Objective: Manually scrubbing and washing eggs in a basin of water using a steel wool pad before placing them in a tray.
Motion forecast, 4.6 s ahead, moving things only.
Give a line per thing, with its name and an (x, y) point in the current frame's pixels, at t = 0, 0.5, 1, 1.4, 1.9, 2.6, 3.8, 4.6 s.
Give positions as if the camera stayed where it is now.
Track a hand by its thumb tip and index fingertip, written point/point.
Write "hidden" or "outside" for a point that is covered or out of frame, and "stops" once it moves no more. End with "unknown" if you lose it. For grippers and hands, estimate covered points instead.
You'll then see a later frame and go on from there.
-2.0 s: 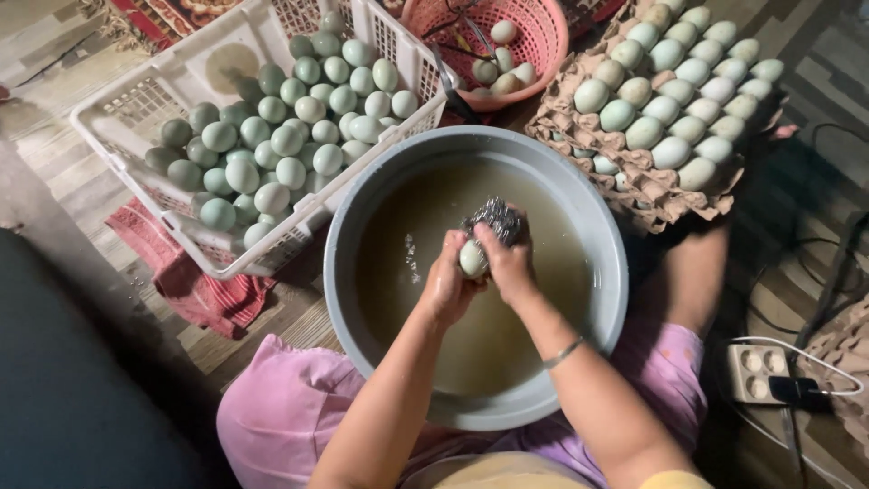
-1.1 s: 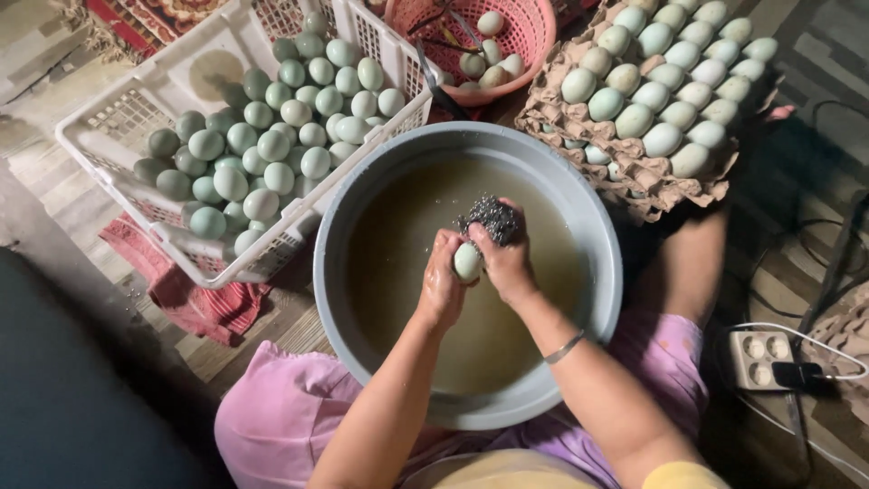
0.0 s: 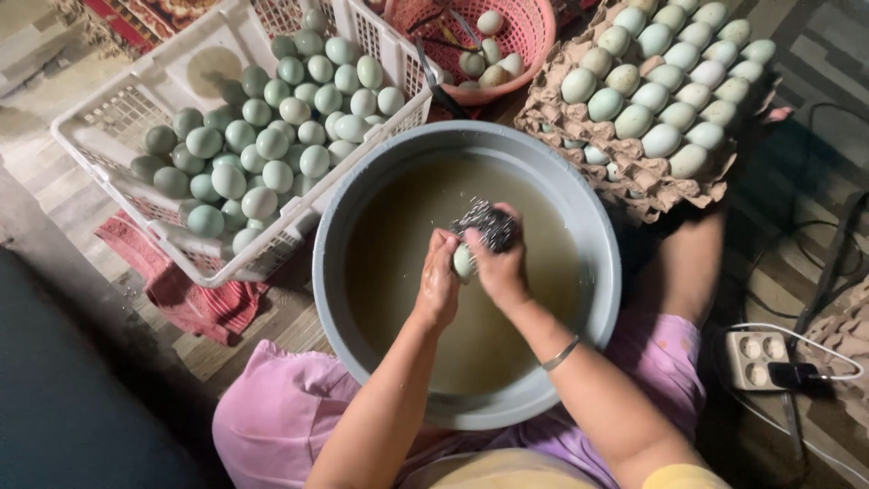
steel wool pad: (489, 227) (504, 276) (524, 340) (535, 342) (536, 338) (528, 338) (507, 351) (498, 257)
pale green egg: (464, 259) (445, 241) (414, 246) (413, 250) (413, 254) (420, 253) (428, 251) (473, 291)
left hand: (450, 240)/(463, 251) (429, 226)/(455, 233) (405, 232)/(422, 243) (405, 230)/(421, 243) (407, 233)/(420, 249) (416, 235)/(425, 251) (415, 222)/(439, 229) (454, 263)/(473, 272)
right hand: (470, 231)/(499, 206) (503, 297)/(508, 251) (513, 353)/(527, 316) (520, 352)/(540, 316) (523, 349)/(543, 314) (514, 351)/(535, 318) (503, 372)/(515, 332) (480, 259)/(505, 238)

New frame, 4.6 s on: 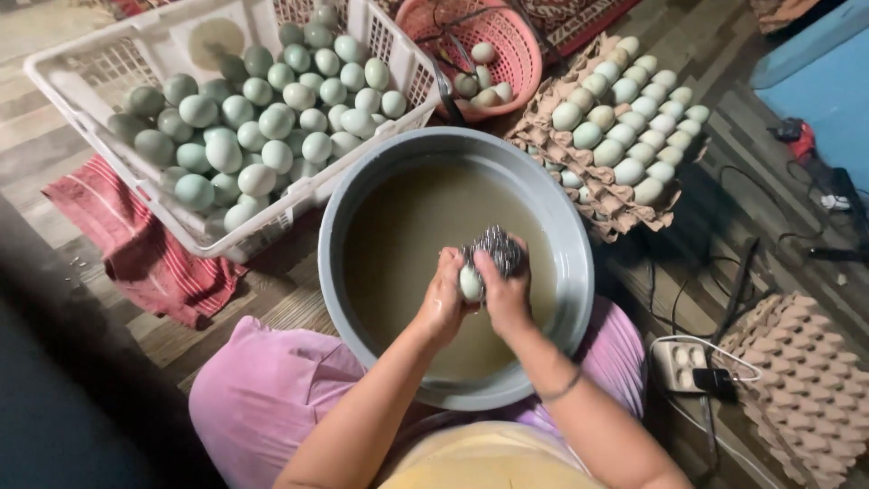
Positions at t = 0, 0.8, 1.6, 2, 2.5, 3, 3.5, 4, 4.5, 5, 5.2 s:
steel wool pad: (497, 251) (478, 268) (492, 263) (485, 231) (474, 262) (492, 235) (501, 254) (470, 263) (488, 242) (487, 246) (477, 259)
pale green egg: (471, 281) (454, 287) (455, 264) (465, 271) (466, 275) (466, 279) (451, 266) (454, 268) (456, 271) stops
left hand: (458, 253)/(471, 265) (443, 259)/(459, 268) (439, 240)/(448, 253) (445, 253)/(460, 258) (424, 254)/(443, 262) (445, 254)/(463, 264) (435, 246)/(451, 253) (438, 256)/(454, 253) (439, 254)/(451, 252) (442, 251)/(452, 255) (440, 251)/(463, 255)
right hand: (481, 252)/(503, 236) (461, 272)/(490, 246) (477, 273)/(496, 250) (462, 234)/(481, 223) (447, 275)/(480, 241) (471, 240)/(490, 227) (487, 251)/(505, 244) (446, 268)/(481, 241) (471, 246)/(505, 227) (469, 249)/(501, 228) (455, 267)/(492, 234)

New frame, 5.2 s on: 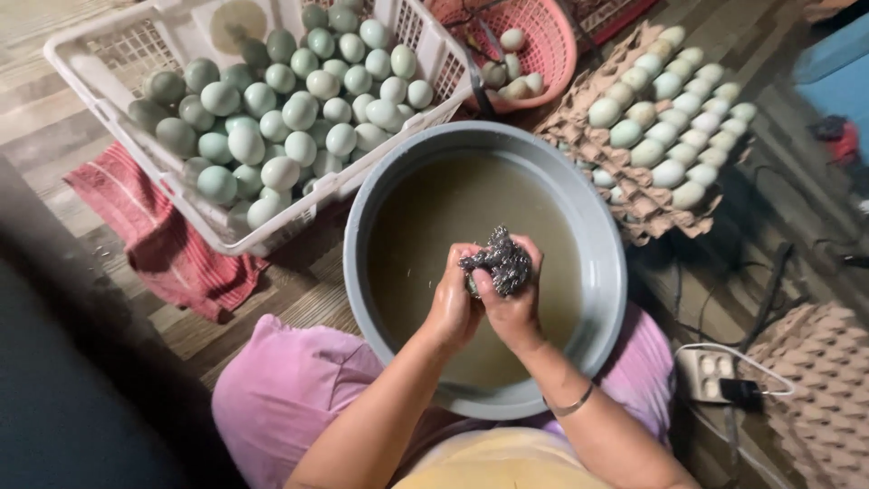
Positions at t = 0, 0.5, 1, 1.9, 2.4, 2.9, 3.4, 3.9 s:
steel wool pad: (501, 262) (508, 247) (492, 251) (498, 248) (467, 274) (480, 266) (487, 250) (483, 257)
pale green egg: (478, 280) (475, 285) (466, 277) (464, 288) (462, 287) (459, 286) (464, 290) (459, 274)
left hand: (463, 253)/(487, 258) (466, 256)/(475, 263) (450, 245)/(474, 267) (453, 263)/(472, 271) (452, 264)/(473, 276) (450, 260)/(475, 269) (460, 265)/(465, 274) (449, 251)/(459, 263)
right hand: (478, 270)/(517, 237) (503, 254)/(531, 232) (474, 268)/(505, 232) (486, 256)/(507, 240) (454, 289)/(482, 255) (464, 279)/(491, 250) (479, 259)/(498, 237) (470, 276)/(494, 240)

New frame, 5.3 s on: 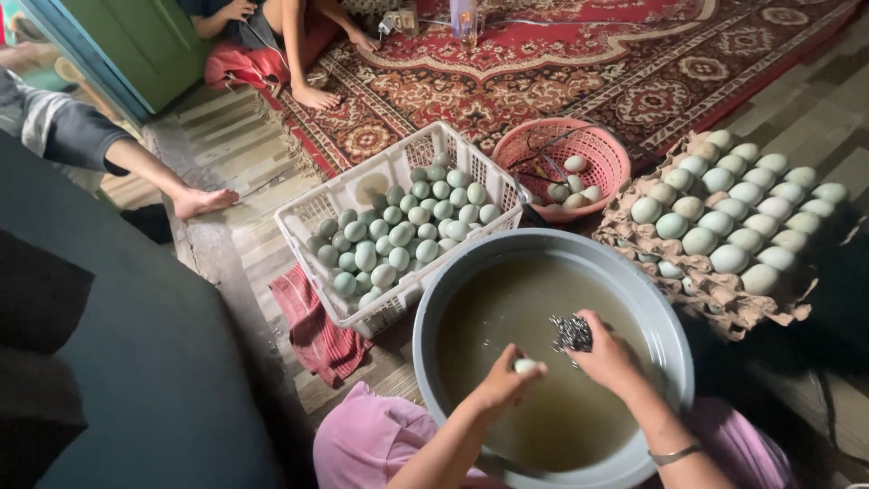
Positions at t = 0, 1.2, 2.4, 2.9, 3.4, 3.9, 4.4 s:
steel wool pad: (573, 333) (569, 357) (568, 363) (577, 362) (604, 321) (556, 322) (569, 294)
pale green egg: (525, 367) (492, 200) hidden hidden hidden (502, 212) (502, 212)
left hand: (546, 365)/(527, 364) (509, 213)/(491, 210) (528, 333)/(532, 336) (515, 423)/(508, 425) (532, 319)/(550, 328) (537, 308)/(555, 314) (540, 310)/(549, 316)
right hand: (566, 351)/(578, 317) (561, 373)/(570, 342) (568, 377)/(567, 346) (572, 378)/(576, 347) (586, 323)/(615, 312) (541, 327)/(565, 312) (557, 296)/(575, 285)

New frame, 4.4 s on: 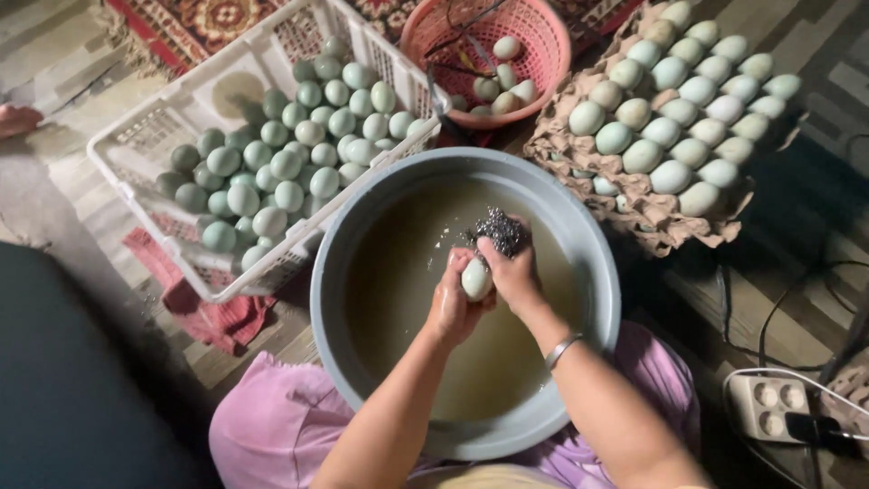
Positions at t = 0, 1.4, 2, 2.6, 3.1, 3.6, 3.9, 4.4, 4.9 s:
steel wool pad: (498, 232) (495, 243) (487, 237) (487, 239) (493, 232) (491, 240) (491, 238) (490, 233) (483, 248)
pale green egg: (475, 277) (448, 264) (464, 278) (464, 280) (465, 268) (470, 277) (471, 279) (468, 269) (465, 272)
left hand: (465, 257)/(476, 263) (433, 250)/(449, 254) (454, 257)/(468, 263) (455, 256)/(464, 263) (447, 248)/(465, 257) (453, 252)/(469, 264) (461, 254)/(469, 265) (456, 251)/(471, 256) (448, 253)/(463, 266)
right hand: (485, 237)/(505, 220) (479, 248)/(507, 225) (473, 245)/(496, 225) (474, 248)/(493, 224) (479, 247)/(515, 214) (470, 240)/(489, 230) (474, 242)/(493, 224) (481, 253)/(506, 212) (470, 250)/(491, 232)

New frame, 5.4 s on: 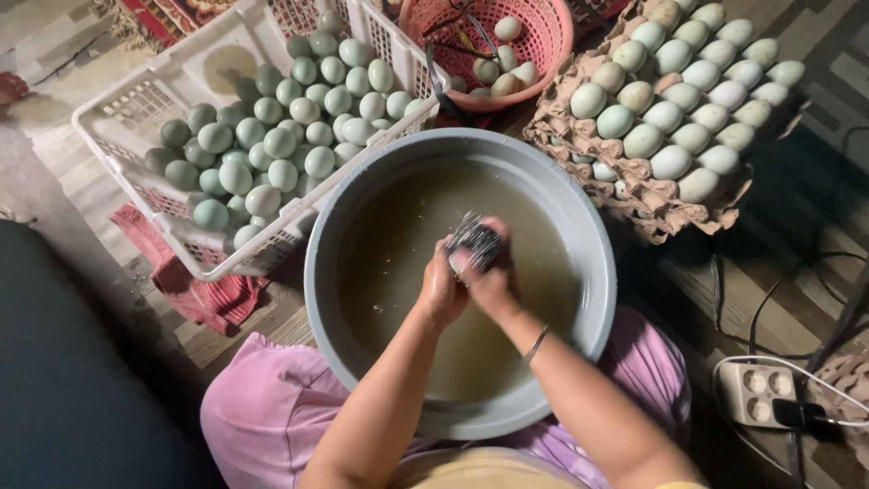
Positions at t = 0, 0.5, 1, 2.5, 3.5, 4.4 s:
steel wool pad: (475, 243) (493, 237) (495, 225) (485, 232) (484, 236) (484, 228)
pale green egg: (458, 261) (453, 242) (467, 256) (464, 256) (455, 252) (464, 264)
left hand: (452, 231)/(473, 238) (438, 223)/(447, 231) (450, 235)/(465, 242) stops
right hand: (455, 251)/(484, 223) (477, 250)/(498, 230) (475, 218)/(488, 216) (468, 235)/(493, 215) (476, 259)/(490, 225) (470, 235)/(493, 212)

